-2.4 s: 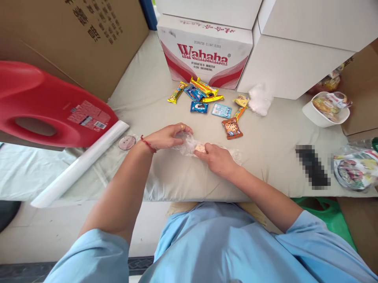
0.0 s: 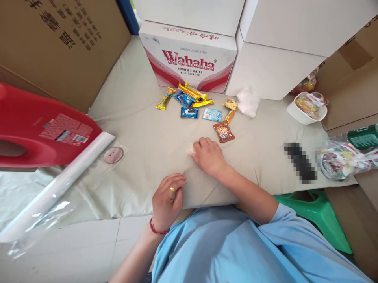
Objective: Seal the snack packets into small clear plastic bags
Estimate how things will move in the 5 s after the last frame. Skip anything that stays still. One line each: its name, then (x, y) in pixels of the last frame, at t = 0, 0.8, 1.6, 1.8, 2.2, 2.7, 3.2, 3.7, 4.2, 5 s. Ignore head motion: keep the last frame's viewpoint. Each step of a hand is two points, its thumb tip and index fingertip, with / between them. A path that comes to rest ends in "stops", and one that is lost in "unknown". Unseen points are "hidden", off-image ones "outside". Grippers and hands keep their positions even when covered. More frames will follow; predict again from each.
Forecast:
pale orange snack packet: (193, 150) (239, 153) (321, 108) (323, 110) stops
clear plastic bag: (191, 150) (237, 155) (320, 107) (322, 109) stops
clear plastic bag: (248, 101) (248, 101) (248, 101) (248, 101) (248, 101) (244, 101) (216, 141) (214, 143) (212, 142) (219, 145)
left hand: (179, 186)/(187, 186) (224, 153)/(220, 149) (219, 151)/(219, 150) (220, 150)/(219, 150) (206, 141)/(204, 138) (201, 135)/(206, 136) (203, 136)/(206, 144) (193, 130)/(193, 141) (190, 130)/(191, 135) (188, 131)/(189, 135)
right hand: (193, 153)/(194, 149) (246, 153)/(243, 146) (324, 112)/(321, 114) (332, 112)/(326, 114) (273, 89)/(272, 84) (248, 101)/(252, 103) (224, 141)/(226, 138) (236, 143)/(236, 140) (258, 149)/(260, 151) (255, 159)/(252, 160)

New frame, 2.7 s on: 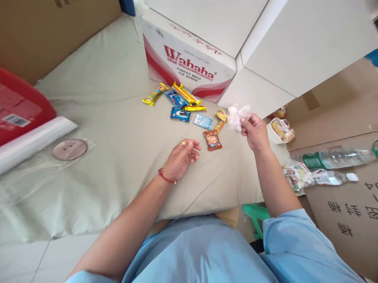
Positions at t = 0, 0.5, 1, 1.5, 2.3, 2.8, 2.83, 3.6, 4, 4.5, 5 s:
clear plastic bag: (237, 117) (207, 150) (204, 151) (201, 150) (208, 153) (209, 150) (208, 150) (213, 151) (208, 152) (204, 163) (201, 163)
left hand: (196, 142)/(198, 143) (196, 143)/(197, 151) (186, 135)/(183, 146) (182, 134)/(181, 140) (180, 134)/(178, 139) (190, 142)/(186, 141) (191, 143)/(187, 141) (195, 143)/(193, 147) (188, 143)/(186, 150) (176, 154)/(172, 156) (184, 177)/(191, 158)
right hand: (242, 118)/(243, 120) (216, 151)/(217, 148) (225, 154)/(226, 150) (242, 161)/(243, 163) (239, 170)/(237, 171) (235, 151)/(230, 151) (231, 149)/(226, 148) (196, 162)/(188, 163) (202, 167)/(194, 167) (225, 190)/(219, 190) (212, 160)/(211, 157)

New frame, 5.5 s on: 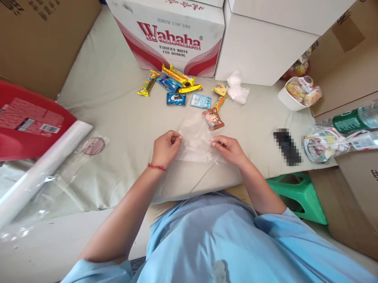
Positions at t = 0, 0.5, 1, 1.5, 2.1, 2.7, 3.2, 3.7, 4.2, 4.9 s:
clear plastic bag: (197, 140) (207, 142) (195, 144) (200, 156) (195, 155) (188, 151) (185, 155) (185, 153) (184, 154) (178, 157)
long yellow snack bar: (175, 76) (175, 76) (175, 76) (175, 76) (175, 76) (175, 76) (175, 76) (175, 76) (175, 76) (195, 79)
left hand: (181, 137)/(181, 139) (195, 157)/(196, 136) (182, 157)/(182, 146) (176, 163)/(179, 144) (165, 154)/(175, 137) (171, 147)/(173, 136) (175, 147)/(170, 130) (169, 141)/(168, 127) (165, 141)/(164, 127) (166, 141)/(164, 128)
right hand: (212, 144)/(209, 143) (230, 140)/(227, 138) (205, 149)/(203, 135) (227, 190)/(222, 189) (181, 212)/(170, 206) (168, 190)/(161, 186) (234, 189)/(224, 184) (201, 142)/(197, 131) (188, 101)/(189, 104) (197, 82)/(200, 74)

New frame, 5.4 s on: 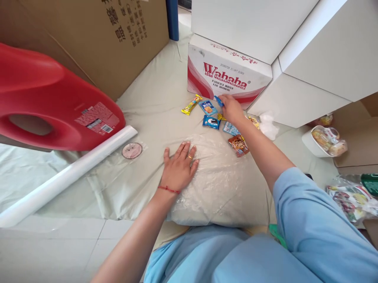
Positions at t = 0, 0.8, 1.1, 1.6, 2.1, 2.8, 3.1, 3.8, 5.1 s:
dark blue snack packet: (219, 101) (211, 172) (208, 174) (211, 175) (211, 175) (211, 175) (206, 176) (219, 178) (219, 178)
yellow-orange snack stick: (251, 134) (251, 134) (251, 134) (245, 137) (261, 131) (202, 163) (205, 161) (215, 161) (207, 167)
right hand: (221, 105)/(217, 97) (212, 178)/(205, 166) (206, 180)/(200, 169) (252, 140)/(245, 132) (266, 139)/(264, 133) (205, 166)/(201, 159) (201, 177)/(201, 159) (238, 193)/(233, 194) (209, 169)/(207, 164)

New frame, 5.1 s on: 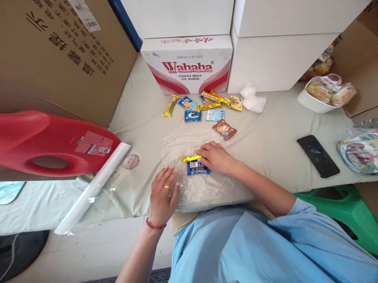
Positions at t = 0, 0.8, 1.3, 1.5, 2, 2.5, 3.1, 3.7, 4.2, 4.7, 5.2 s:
clear plastic bag: (198, 171) (197, 168) (198, 165) (198, 163) (196, 161) (196, 158) (186, 158) (190, 158) (196, 161) (197, 158) (185, 158)
yellow-orange snack stick: (194, 158) (197, 155) (197, 155) (197, 155) (197, 155) (197, 155) (193, 155) (195, 156) (201, 160) (203, 161) (188, 160)
left hand: (176, 184)/(179, 171) (169, 177)/(172, 177) (186, 176)/(182, 159) (177, 163)/(177, 165) (168, 186)/(187, 176) (171, 166)/(170, 177) (171, 162)/(173, 162) (165, 163)/(165, 163) (193, 169)/(199, 159) (194, 168)/(200, 159) (191, 170)/(198, 169)
right hand: (198, 160)/(196, 156) (223, 169)/(217, 168) (216, 152)/(215, 155) (215, 153)/(211, 151) (214, 149)/(215, 151) (218, 145)/(219, 149) (199, 165)/(195, 153) (197, 151)/(196, 154) (198, 155)/(197, 158) (203, 144)/(204, 139) (195, 171)/(187, 166)

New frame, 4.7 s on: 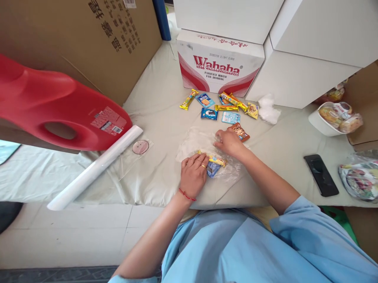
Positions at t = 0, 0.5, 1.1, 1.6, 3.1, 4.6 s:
clear plastic bag: (208, 156) (198, 154) (205, 163) (214, 161) (211, 165) (201, 162)
dark blue snack packet: (213, 169) (207, 171) (201, 166) (208, 165) (203, 164) (203, 169)
yellow-orange snack stick: (214, 160) (199, 156) (208, 158) (213, 158) (212, 159) (200, 156)
left hand: (205, 165)/(211, 157) (201, 167)/(207, 167) (182, 146)/(168, 139) (212, 166)/(214, 163) (210, 175)/(216, 165) (201, 165)/(195, 160)
right hand: (215, 143)/(217, 139) (205, 168)/(198, 162) (203, 175)/(195, 172) (206, 178)/(198, 174) (238, 169)/(233, 150) (202, 163)/(202, 157)

